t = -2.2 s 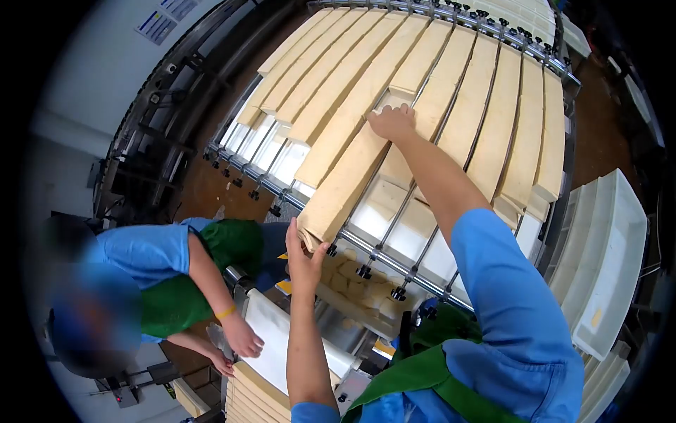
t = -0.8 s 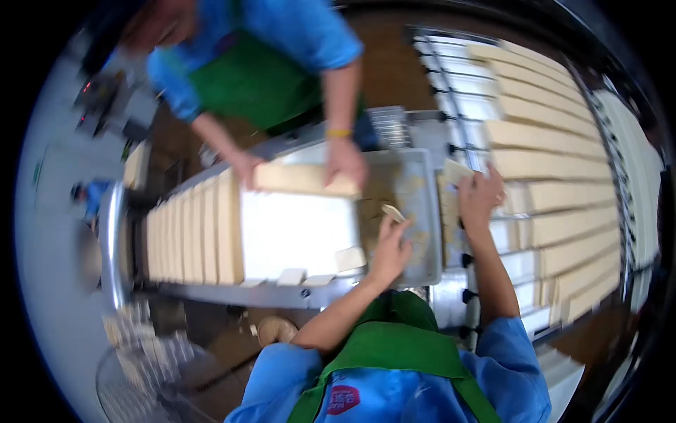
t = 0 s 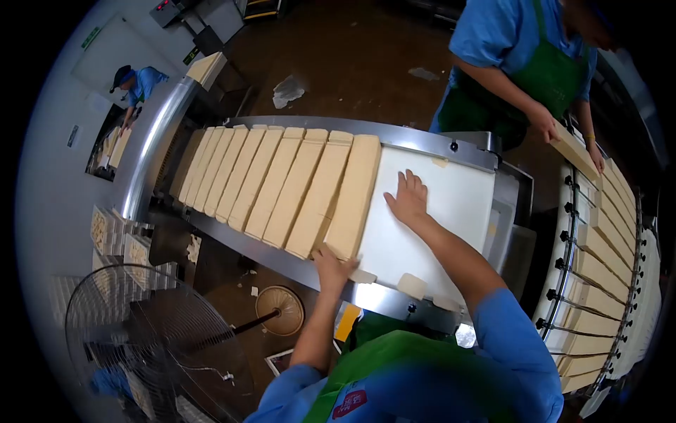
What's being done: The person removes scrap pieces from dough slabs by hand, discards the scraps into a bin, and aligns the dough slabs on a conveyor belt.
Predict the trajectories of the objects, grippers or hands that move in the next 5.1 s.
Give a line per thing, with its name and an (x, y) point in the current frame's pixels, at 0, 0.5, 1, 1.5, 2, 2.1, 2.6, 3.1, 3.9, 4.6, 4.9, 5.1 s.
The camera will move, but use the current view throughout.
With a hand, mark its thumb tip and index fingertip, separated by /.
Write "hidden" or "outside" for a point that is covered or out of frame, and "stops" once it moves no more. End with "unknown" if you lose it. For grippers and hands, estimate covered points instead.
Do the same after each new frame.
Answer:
long dough slab: (354, 196) (363, 209) (487, 261) (545, 399) (550, 399) (550, 398) (555, 396) (552, 383) hidden hidden hidden hidden
long dough slab: (295, 187) (295, 187) (295, 187) (295, 187) (295, 187) (295, 187) (295, 187) (295, 187) (295, 187) (345, 198) stops
left hand: (354, 261)/(324, 243) (361, 265)/(329, 246) (434, 282)/(420, 253) (498, 387)/(509, 396) (506, 400)/(513, 407) (507, 399)/(513, 404) (514, 399)/(520, 403) (539, 365)/(548, 359) (356, 280)/(345, 272) (342, 256)/(314, 242) stops
right hand: (389, 195)/(400, 173) (366, 165)/(385, 149) (502, 233)/(525, 238) (555, 386)/(551, 390) (563, 383)/(557, 384) (562, 383)/(558, 385) (565, 386)/(567, 387) (570, 361)/(577, 364) (476, 318)/(474, 316) (383, 234)/(386, 219) (357, 169)/(370, 148) (343, 155)/(358, 137)

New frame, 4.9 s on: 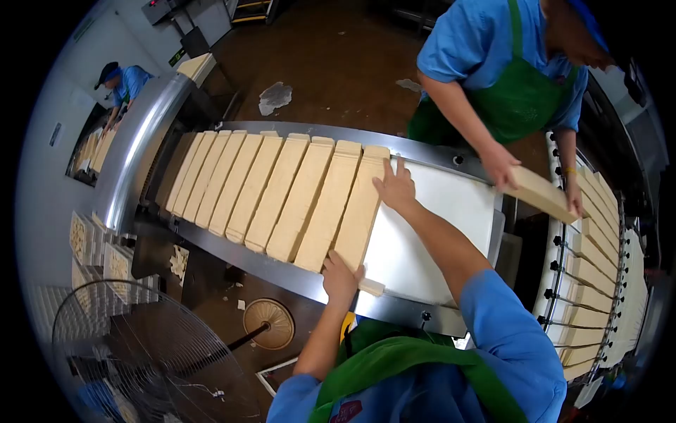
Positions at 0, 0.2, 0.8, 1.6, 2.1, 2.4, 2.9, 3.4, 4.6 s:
long dough slab: (360, 209) (361, 211) (473, 254) (553, 365) (556, 362) (572, 363) (570, 359) (558, 358) (558, 358)
left hand: (362, 268)/(331, 253) (363, 269)/(331, 253) (437, 290)/(427, 263) (533, 380)/(549, 363) (537, 372)/(552, 360) (540, 361)/(557, 353) (492, 311)/(504, 294) (471, 308)/(473, 298) (480, 313)/(482, 310)
right hand: (375, 181)/(387, 160) (361, 167)/(374, 149) (486, 222)/(508, 223) (565, 353)/(561, 357) (568, 354)/(570, 357) (554, 360)/(561, 353) (538, 357)/(542, 351) (528, 333)/(535, 324) (530, 326)/(533, 323)

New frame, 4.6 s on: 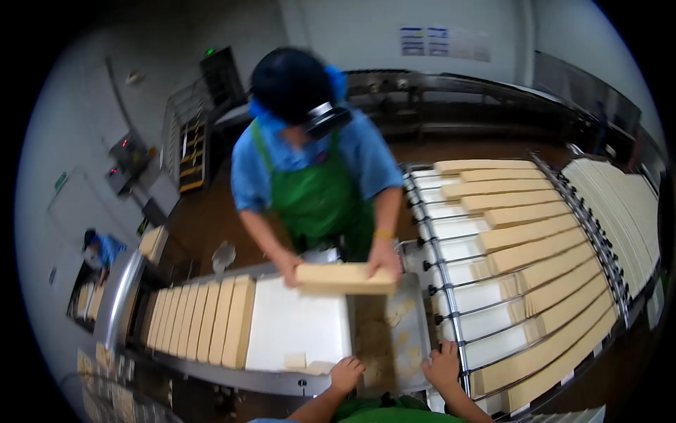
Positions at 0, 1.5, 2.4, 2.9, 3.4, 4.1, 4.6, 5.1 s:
long dough slab: (238, 323) (253, 323) (430, 347) (486, 352) (512, 342) (514, 337) stops
long dough slab: (207, 321) (207, 321) (207, 321) (207, 321) (207, 321) (207, 321) (207, 321) (240, 321)
left hand: (360, 371)/(362, 368) (256, 356)/(233, 349) (383, 365)/(383, 334) (446, 380)/(457, 353) (468, 365)/(482, 347) (384, 371)/(382, 352) (253, 362)/(238, 355) (239, 362)/(222, 354)
right hand: (426, 362)/(433, 356) (236, 291)/(243, 277) (476, 328)/(497, 333) (529, 325)/(534, 330) (519, 332)/(529, 321) (462, 353)/(458, 346) (357, 357)/(350, 355) (258, 334)/(258, 323)

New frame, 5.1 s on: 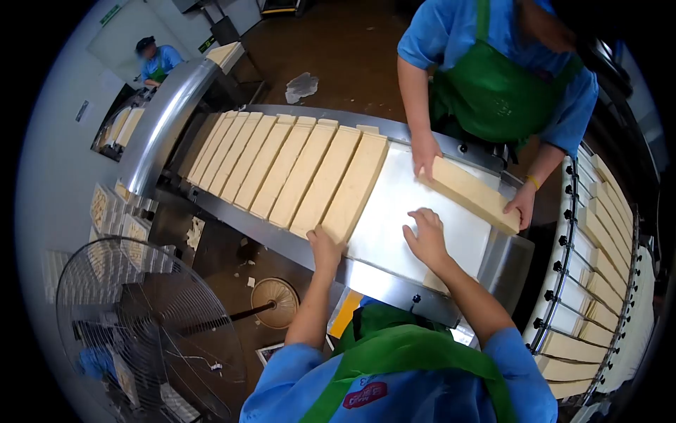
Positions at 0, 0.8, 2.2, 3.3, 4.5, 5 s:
long dough slab: (356, 186) (389, 203) (569, 322) (582, 331) (581, 324) (581, 324)
long dough slab: (302, 174) (302, 174) (302, 174) (302, 174) (302, 174) (352, 190)
left hand: (342, 244)/(320, 227) (367, 253)/(349, 230) (550, 328)/(568, 311) (514, 303)/(523, 278) (433, 287)/(436, 279) (340, 248)/(318, 232)
right hand: (407, 228)/(411, 213) (405, 170)/(430, 159) (585, 322)/(583, 328) (551, 316)/(560, 304) (516, 305)/(519, 298) (420, 265)/(420, 257)

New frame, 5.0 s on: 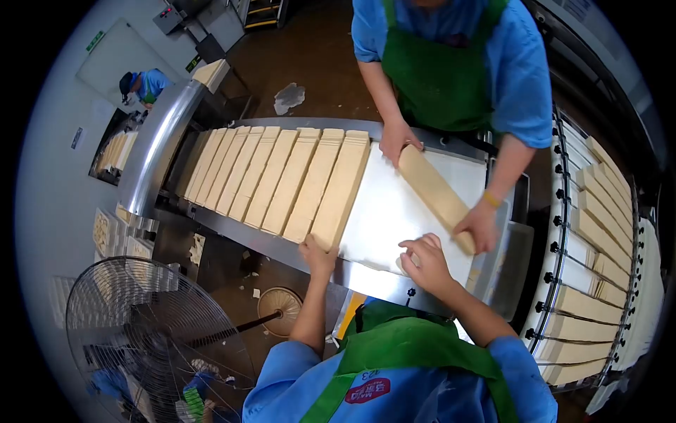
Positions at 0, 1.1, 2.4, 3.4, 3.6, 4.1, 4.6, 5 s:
long dough slab: (341, 192) (414, 201) (588, 280) (587, 282) (591, 283) (594, 282) (594, 282) hidden
long dough slab: (289, 182) (289, 182) hidden hidden hidden hidden (334, 189) (340, 184)
small dough scrap: hidden hidden (560, 267) (554, 266) (531, 263) (464, 270) (464, 270) hidden
left hand: (332, 248)/(309, 235) (380, 257)/(366, 229) (562, 279)/(579, 258) (557, 275)/(567, 262) (533, 273)/(543, 257) (448, 271)/(445, 256) (327, 245)/(301, 233) (342, 239)/(313, 222)
right hand: (405, 256)/(403, 248) (422, 172)/(448, 162) (602, 279)/(600, 285) (604, 281)/(606, 291) (601, 276)/(606, 282) (526, 260)/(524, 259) (384, 230)/(385, 219) (348, 159)/(362, 139)

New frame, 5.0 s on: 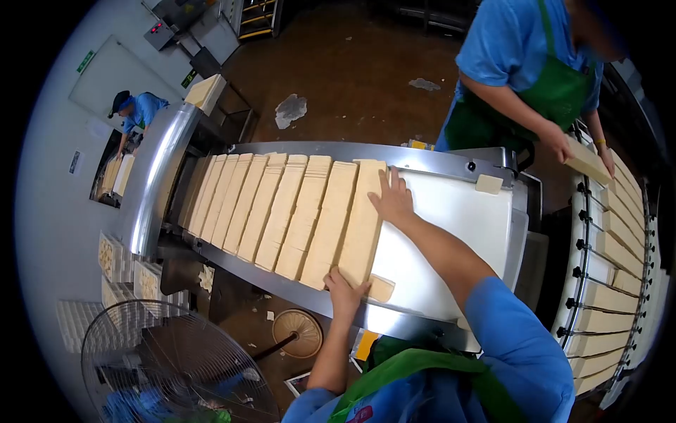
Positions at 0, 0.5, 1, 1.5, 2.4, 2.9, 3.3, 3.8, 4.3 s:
long dough slab: (362, 224) (400, 233) (534, 262) (593, 260) (599, 267) stops
small dough scrap: hidden hidden hidden hidden (602, 272) (597, 271) (572, 282) (548, 302) (517, 323)
left hand: (368, 285)/(335, 268) (384, 289)/(357, 268) (494, 287)/(494, 259) (587, 269)/(600, 248) (593, 274)/(604, 257) (588, 271)/(598, 259) (562, 281)/(570, 266) (515, 314)/(515, 305) (422, 294)/(416, 279)
right hand: (371, 197)/(384, 172) (408, 197)/(429, 181) (561, 250)/(576, 254) (614, 267)/(610, 274) (617, 272)/(617, 276) (619, 271)/(623, 277) (617, 274)/(619, 275) (555, 321)/(554, 315) (487, 329)/(483, 323)

